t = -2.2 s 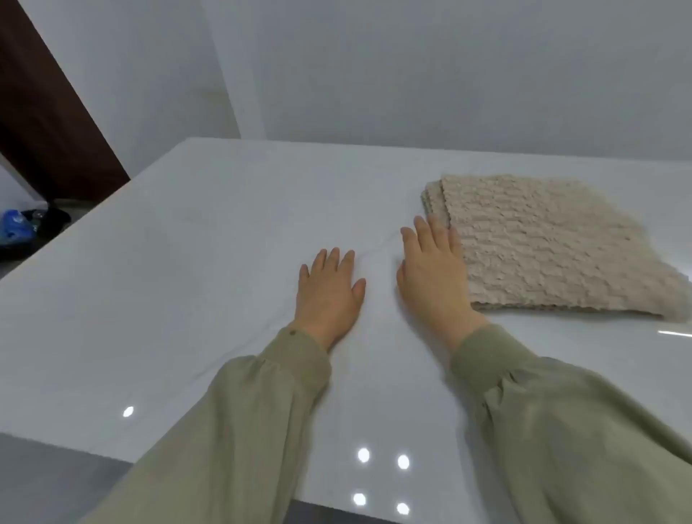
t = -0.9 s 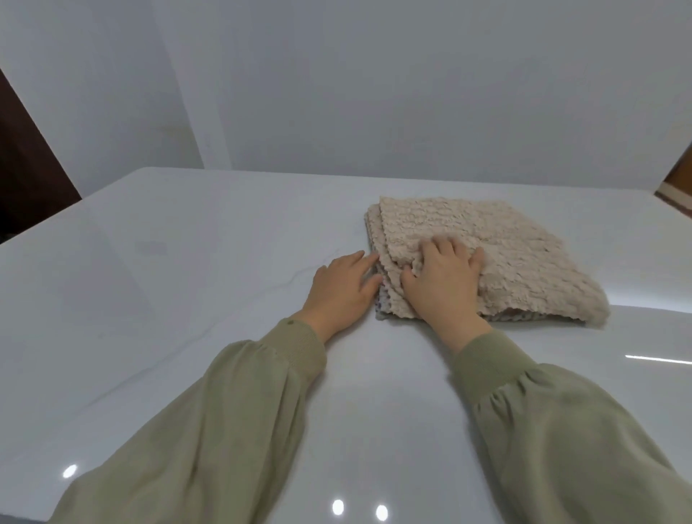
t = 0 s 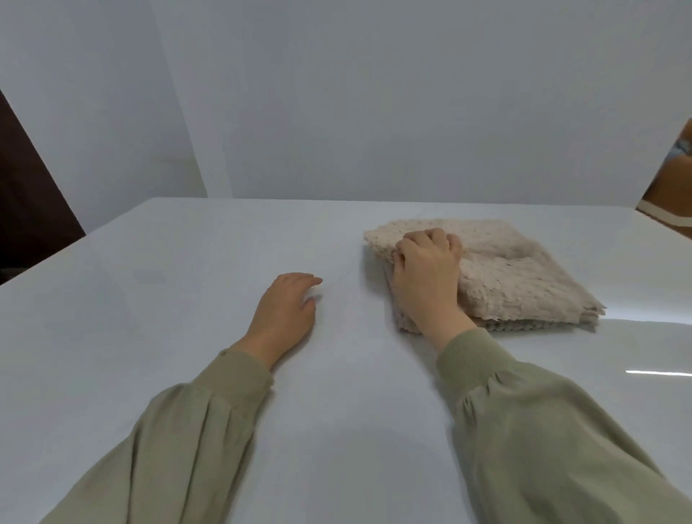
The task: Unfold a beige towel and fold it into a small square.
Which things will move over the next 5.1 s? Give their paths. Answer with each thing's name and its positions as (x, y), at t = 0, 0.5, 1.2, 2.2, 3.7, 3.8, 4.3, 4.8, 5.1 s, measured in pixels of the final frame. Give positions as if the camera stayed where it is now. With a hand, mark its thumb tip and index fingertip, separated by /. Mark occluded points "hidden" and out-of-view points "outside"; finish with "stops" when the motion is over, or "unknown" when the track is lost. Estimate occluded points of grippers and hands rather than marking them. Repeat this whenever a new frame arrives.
beige textured towel: (487, 265) (390, 282) (293, 287) (298, 275) (312, 318) (309, 320) (309, 321) (313, 315) (317, 322)
left hand: (307, 295)/(317, 274) (242, 285)/(254, 270) (330, 303)/(321, 278) (305, 302)/(296, 292) (237, 268)/(239, 288) (234, 263)/(237, 277) (234, 272)/(236, 269) (230, 261)/(233, 264) (225, 287)/(239, 285)
right hand: (407, 254)/(404, 260) (309, 302)/(331, 286) (372, 277)/(379, 255) (326, 300)/(333, 288) (349, 249)/(360, 267) (356, 249)/(364, 266) (361, 258)/(356, 236) (373, 249)/(368, 243) (380, 264)/(372, 267)

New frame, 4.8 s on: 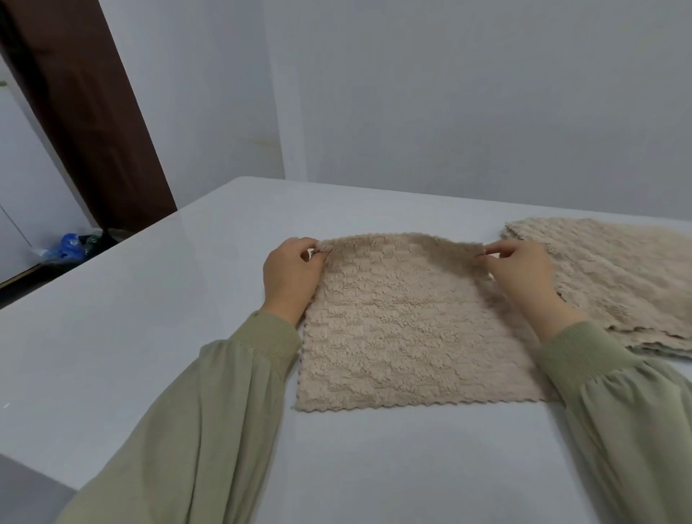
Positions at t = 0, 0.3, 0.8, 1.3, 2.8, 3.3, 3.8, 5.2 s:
beige textured towel: (411, 321) (418, 329) (406, 288) (404, 304) (402, 291) stops
left hand: (323, 249)/(326, 252) (319, 276)/(333, 276) (322, 245)/(330, 237) (362, 298)/(357, 267) (343, 316)/(350, 314) (348, 323)/(349, 326) (364, 324)/(363, 319) (412, 322)/(408, 318)
right hand: (483, 254)/(476, 246) (491, 272)/(483, 274) (479, 246)/(475, 242) (477, 300)/(474, 295) (495, 310)/(483, 308) (510, 305)/(492, 307) (505, 296)/(512, 305) (466, 323)/(469, 324)

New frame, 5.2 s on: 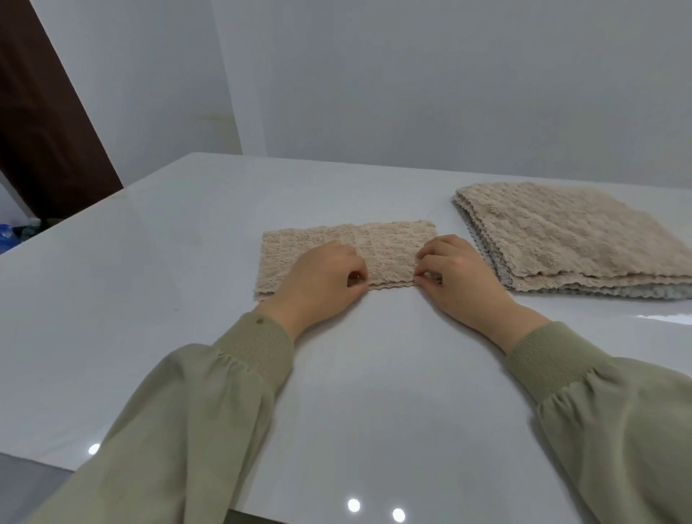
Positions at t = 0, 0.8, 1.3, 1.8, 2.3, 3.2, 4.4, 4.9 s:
beige textured towel: (355, 251) (356, 256) (359, 258) (363, 261) (360, 264) (362, 276) (360, 292) (365, 301)
left hand: (367, 282)/(363, 279) (365, 288)/(364, 292) (345, 258)/(359, 259) (321, 273)/(310, 242) (296, 261)/(283, 283) (332, 272)/(320, 243) (332, 270)/(325, 243) (310, 227)/(300, 231)
right hand: (417, 279)/(420, 280) (456, 260)/(461, 268) (458, 255)/(462, 246) (346, 251)/(344, 231) (348, 254)/(353, 230) (411, 237)/(421, 236) (385, 263)/(387, 257) (384, 228)/(393, 247)

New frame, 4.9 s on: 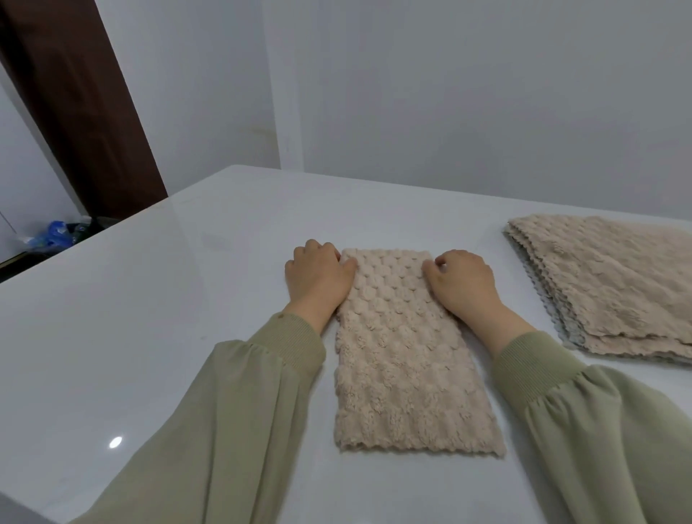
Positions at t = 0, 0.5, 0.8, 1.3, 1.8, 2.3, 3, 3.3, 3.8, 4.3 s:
beige textured towel: (402, 340) (403, 343) (406, 340) (408, 349) (403, 303) (406, 318) (401, 315) (395, 319) (391, 317) (405, 320)
left hand: (348, 254)/(336, 257) (352, 257)/(349, 254) (351, 255)/(349, 222) (348, 268)/(365, 263) (358, 273)/(361, 273) (362, 323)/(364, 319) (361, 332)/(359, 330) (362, 337)/(360, 334) (364, 268)/(356, 255) (392, 290)/(395, 261)
right hand: (430, 260)/(438, 281) (418, 260)/(425, 266) (428, 265)/(429, 232) (446, 277)/(430, 266) (455, 270)/(443, 267) (459, 331)/(447, 333) (451, 313)/(443, 313) (390, 302)/(396, 272) (387, 304)/(398, 267) (422, 292)/(419, 262)

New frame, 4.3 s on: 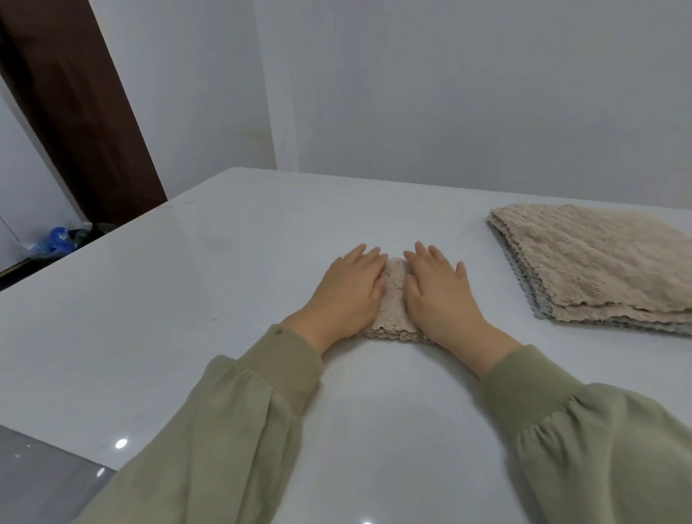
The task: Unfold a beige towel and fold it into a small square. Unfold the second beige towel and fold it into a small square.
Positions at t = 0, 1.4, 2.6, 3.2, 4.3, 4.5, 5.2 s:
beige textured towel: (395, 299) (390, 286) (233, 227) (190, 224) stops
beige textured towel: (597, 257) (597, 257) (597, 257) (597, 257) (597, 257) (597, 257) (622, 258)
left hand: (382, 272)/(384, 247) (384, 321)/(389, 310) (200, 249)/(216, 239) (189, 234)/(176, 219) (411, 267)/(405, 242) (467, 267)/(457, 242) (480, 279)/(470, 256)
right hand: (409, 273)/(406, 248) (418, 322)/(422, 285) (239, 253)/(245, 236) (211, 225)/(212, 211) (466, 266)/(472, 244) (520, 267)/(526, 243) (529, 252)/(538, 257)

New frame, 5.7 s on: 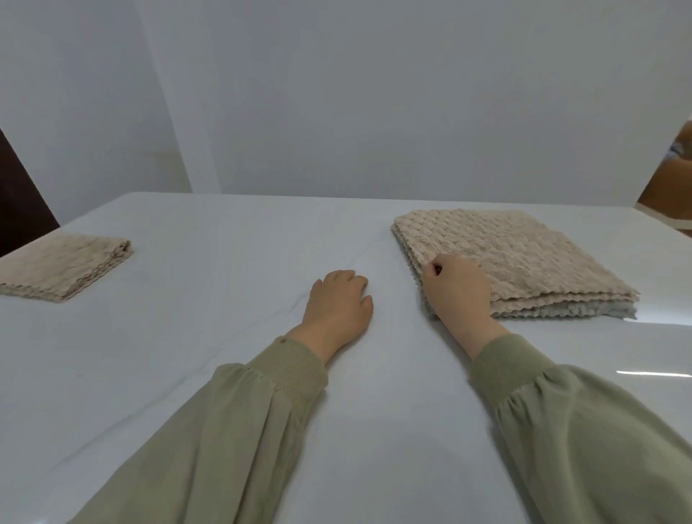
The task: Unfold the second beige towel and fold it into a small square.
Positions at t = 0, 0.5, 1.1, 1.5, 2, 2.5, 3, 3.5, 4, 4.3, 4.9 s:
beige textured towel: (506, 254) (507, 253) (488, 255) (399, 286) (302, 294) (309, 282) (308, 303) (313, 300) (339, 312) (326, 298) (358, 297)
left hand: (367, 291)/(364, 280) (365, 296)/(363, 277) (321, 284)/(327, 279) (246, 287)/(257, 281) (247, 281)/(254, 269) (279, 323)/(283, 283) (263, 328)/(275, 285) (236, 288)/(247, 288) (228, 286)/(235, 275) (231, 287)/(244, 269) (234, 295)/(251, 287)
right hand: (437, 265)/(437, 284) (436, 294)/(427, 263) (393, 245)/(389, 241) (361, 286)/(368, 293) (310, 283)/(310, 263) (342, 308)/(324, 264) (310, 253)/(307, 258) (293, 315)/(302, 279) (370, 312)/(322, 301) (236, 336)/(266, 303) (345, 278)/(339, 276)

